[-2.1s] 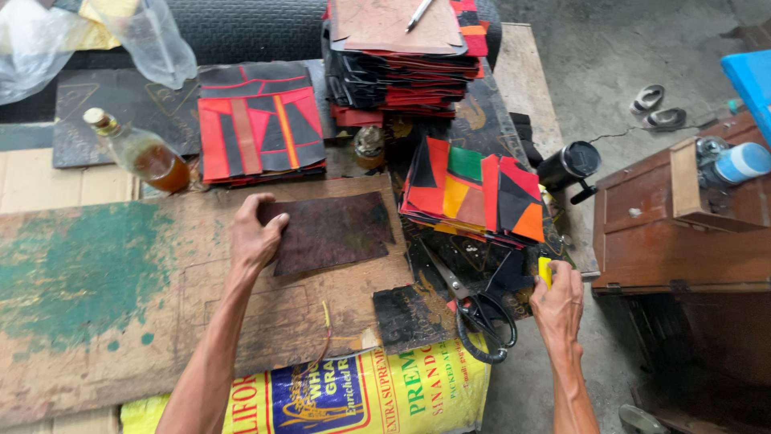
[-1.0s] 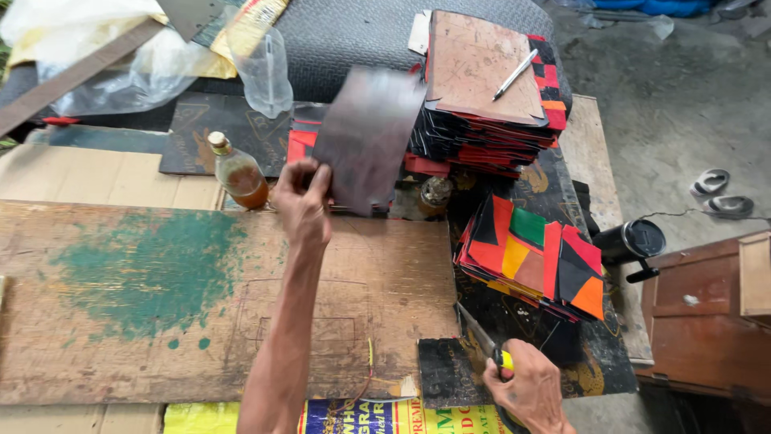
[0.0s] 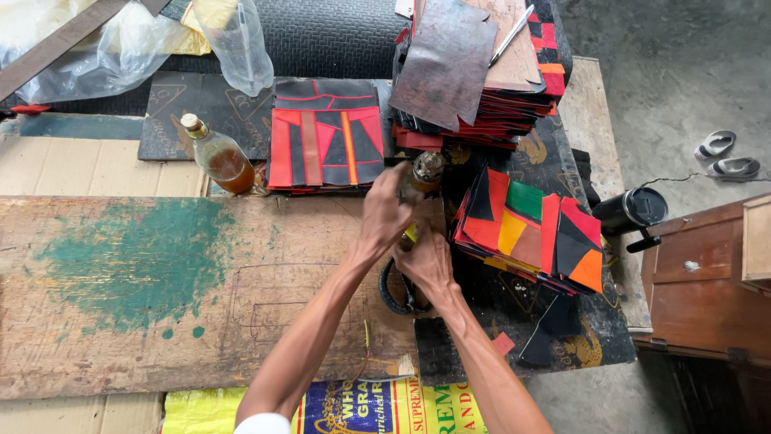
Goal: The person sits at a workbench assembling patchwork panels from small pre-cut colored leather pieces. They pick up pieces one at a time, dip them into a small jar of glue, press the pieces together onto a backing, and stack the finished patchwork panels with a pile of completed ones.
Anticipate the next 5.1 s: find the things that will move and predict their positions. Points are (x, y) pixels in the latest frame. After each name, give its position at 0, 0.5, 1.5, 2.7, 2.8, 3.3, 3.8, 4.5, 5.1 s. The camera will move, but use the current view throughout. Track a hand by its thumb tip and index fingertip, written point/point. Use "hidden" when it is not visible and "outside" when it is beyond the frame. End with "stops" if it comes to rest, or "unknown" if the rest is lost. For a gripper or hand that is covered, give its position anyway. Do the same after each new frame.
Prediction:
black scissors: (401, 277) (399, 273) (411, 235) stops
yellow lighter: (410, 233) (413, 235) (435, 216) stops
small glass glue jar: (422, 177) (419, 185) (396, 277) (402, 308) stops
glue-crusted jar lid: (429, 165) (424, 179) (386, 270) hidden hidden (377, 375) (357, 273) (357, 278) (358, 282)
thin yellowish strand: (366, 334) (366, 334) hidden (363, 334) (348, 336) (400, 365) hidden hidden hidden
left hand: (420, 197)/(405, 162) (430, 198)/(422, 159) (403, 273)/(397, 264) (349, 358)/(343, 365) (336, 360)/(331, 364) (392, 388)/(389, 383) (373, 287)/(358, 255) (434, 253)/(429, 223) (502, 258)/(516, 234)
right hand: (396, 239)/(414, 221) (402, 252)/(425, 224) (366, 322)/(373, 281) (363, 347)/(393, 291) (363, 349)/(395, 287) (403, 378)/(397, 373) outside/(512, 432) (588, 257)/(611, 241) (563, 254)/(561, 241)

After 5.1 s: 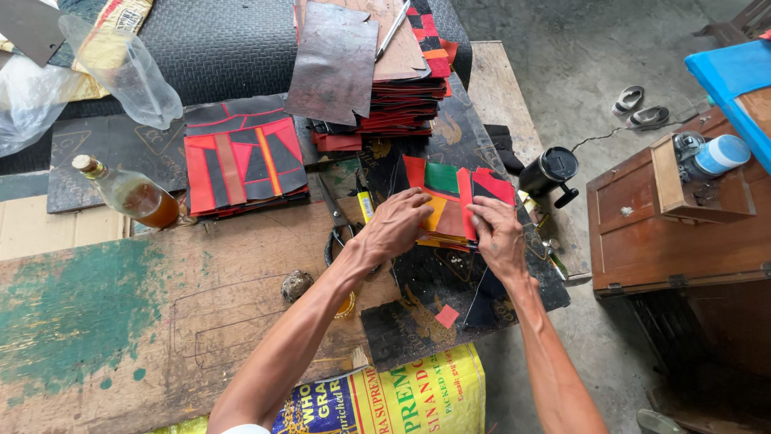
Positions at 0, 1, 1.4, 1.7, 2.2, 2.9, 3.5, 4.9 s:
red, yellow, brown and black patchwork piece: (436, 213) (383, 184) (372, 287) (289, 316) (246, 374) (242, 375) (256, 378) (251, 381)
black leather scrap: (494, 282) (494, 282) (494, 282) (494, 282) (494, 282) (345, 211) (289, 215) (289, 215)
left hand: (422, 234)/(429, 209) (352, 193)/(365, 176) (339, 264)/(349, 246) (281, 335)/(278, 311) (241, 387)/(234, 353) (231, 394)/(230, 359) (245, 391)/(249, 381) (238, 404)/(241, 378)
right hand: (474, 218)/(470, 206) (454, 225)/(463, 209) (396, 285)/(394, 265) (350, 299)/(346, 280) (464, 318)/(496, 295) (367, 251)/(372, 226) (345, 325)/(330, 318) (354, 352)/(326, 355)

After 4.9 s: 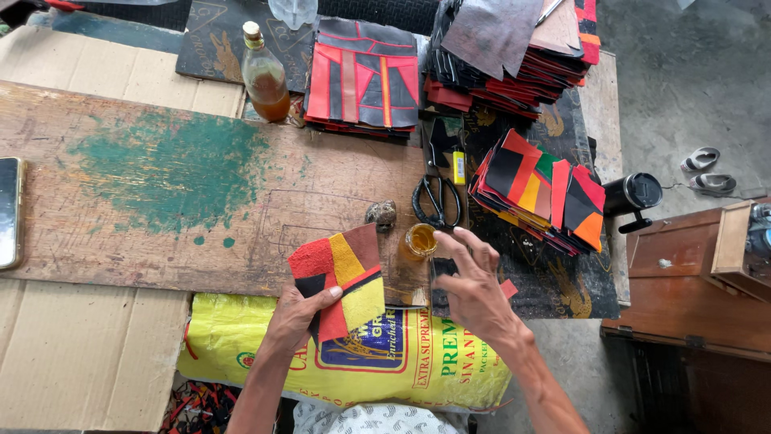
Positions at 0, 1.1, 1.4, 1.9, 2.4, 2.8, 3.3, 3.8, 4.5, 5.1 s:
red, yellow, brown and black patchwork piece: (339, 280) (392, 298) (387, 293) (382, 277) (382, 267) (381, 265) (345, 246) (352, 251) (368, 253) (361, 249)
left hand: (337, 291)/(339, 271) (389, 312)/(396, 281) (386, 305)/(388, 271) (383, 290)/(380, 253) (386, 281)/(383, 248) (385, 277)/(384, 246) (349, 263)/(347, 237) (356, 267)/(353, 240) (372, 267)/(373, 242) (367, 262)/(363, 233)
right hand: (454, 281)/(433, 274) (444, 277)/(445, 250) (438, 284)/(440, 259) (445, 294)/(442, 276) (434, 302)/(438, 271) (428, 303)/(438, 273) (450, 272)/(442, 260) (448, 259)/(429, 249) (425, 283)/(422, 245) (419, 309)/(418, 274)

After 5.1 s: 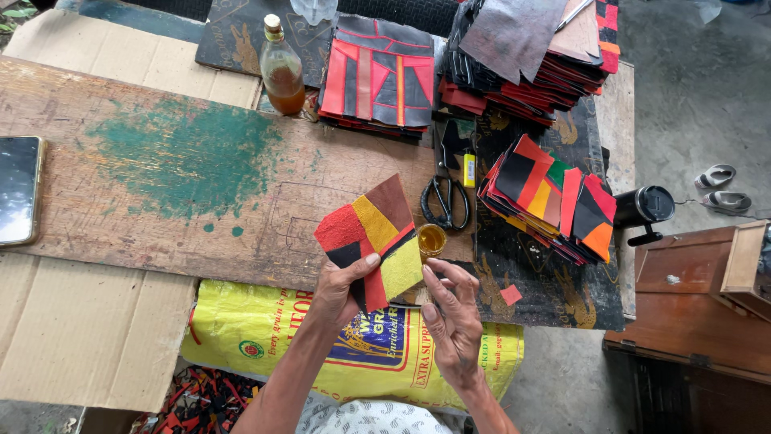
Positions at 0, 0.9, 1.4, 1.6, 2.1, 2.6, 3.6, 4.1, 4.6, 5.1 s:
red, yellow, brown and black patchwork piece: (369, 244) (405, 276) (413, 282) (468, 292) (517, 292) (529, 279) (520, 276) stops
red leather strip: (570, 203) (570, 203) (570, 203) (570, 203) (570, 203) (570, 203) (570, 203) (572, 197) (588, 190) (435, 234)
left hand: (374, 258)/(371, 228) (404, 293)/(416, 269) (413, 297)/(419, 271) (466, 301)/(465, 280) (515, 298)/(515, 286) (531, 283)/(529, 277) (449, 250)/(457, 203) (469, 259)/(467, 206) (460, 254)/(453, 209) (452, 241)/(445, 215)
right hand: (423, 306)/(424, 272) (463, 284)/(461, 241) (579, 287)/(603, 261) (591, 321)/(615, 305) (588, 265)/(657, 251) (615, 276)/(672, 262) (548, 285)/(586, 255) (574, 233)/(606, 190) (616, 208)/(635, 189) (492, 265)/(522, 237)

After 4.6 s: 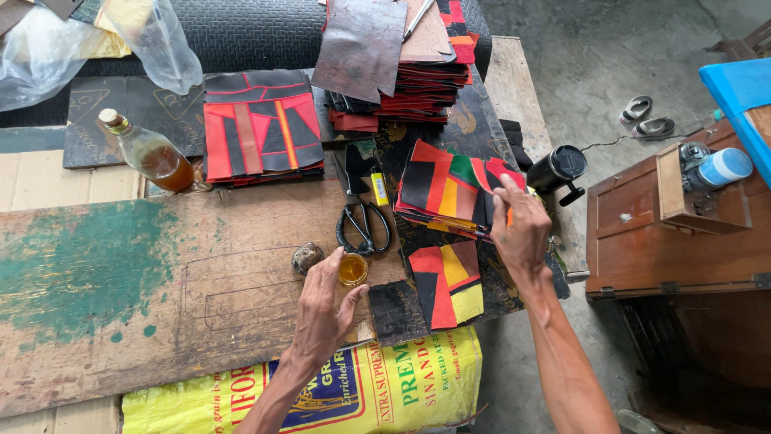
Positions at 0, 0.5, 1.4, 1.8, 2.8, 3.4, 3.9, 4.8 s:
red leather strip: (484, 178) (349, 269) (297, 309) (314, 316) (350, 314) (347, 303) (340, 290) (336, 278)
left hand: (363, 289)/(339, 248) (339, 284)/(332, 257) (272, 328)/(261, 298) (286, 336)/(281, 303) (312, 348)/(317, 289) (314, 337)/(314, 281) (309, 324)/(303, 265) (306, 317)/(294, 257)
right hand: (498, 196)/(504, 174) (385, 296)/(407, 258) (363, 288)/(339, 284) (362, 286)/(339, 286) (328, 309)/(329, 274) (340, 326)/(337, 302) (327, 348)/(326, 320) (328, 362)/(327, 325)

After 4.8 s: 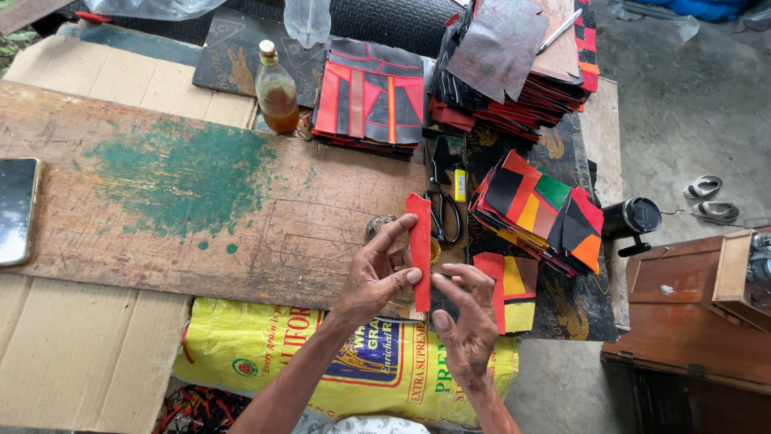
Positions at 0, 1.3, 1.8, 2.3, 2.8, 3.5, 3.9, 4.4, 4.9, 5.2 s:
red leather strip: (420, 252) (354, 253) (389, 282) (420, 302) (421, 304) (418, 291) (424, 298) (417, 279) (414, 275) (405, 261)
left hand: (419, 272)/(412, 217) (346, 261)/(339, 231) (381, 274)/(365, 225) (412, 304)/(421, 264) (417, 305)/(426, 266) (415, 294)/(422, 253) (419, 305)/(428, 258) (415, 288)/(418, 241) (412, 284)/(412, 237) (406, 272)/(399, 226)
right hand: (437, 316)/(437, 285) (442, 265)/(428, 258) (444, 268)/(432, 267) (437, 276)/(442, 244) (439, 275)/(441, 246) (454, 298)/(444, 286) (441, 284)/(448, 245) (431, 312)/(430, 276) (425, 317)/(429, 275) (416, 320)/(420, 286)

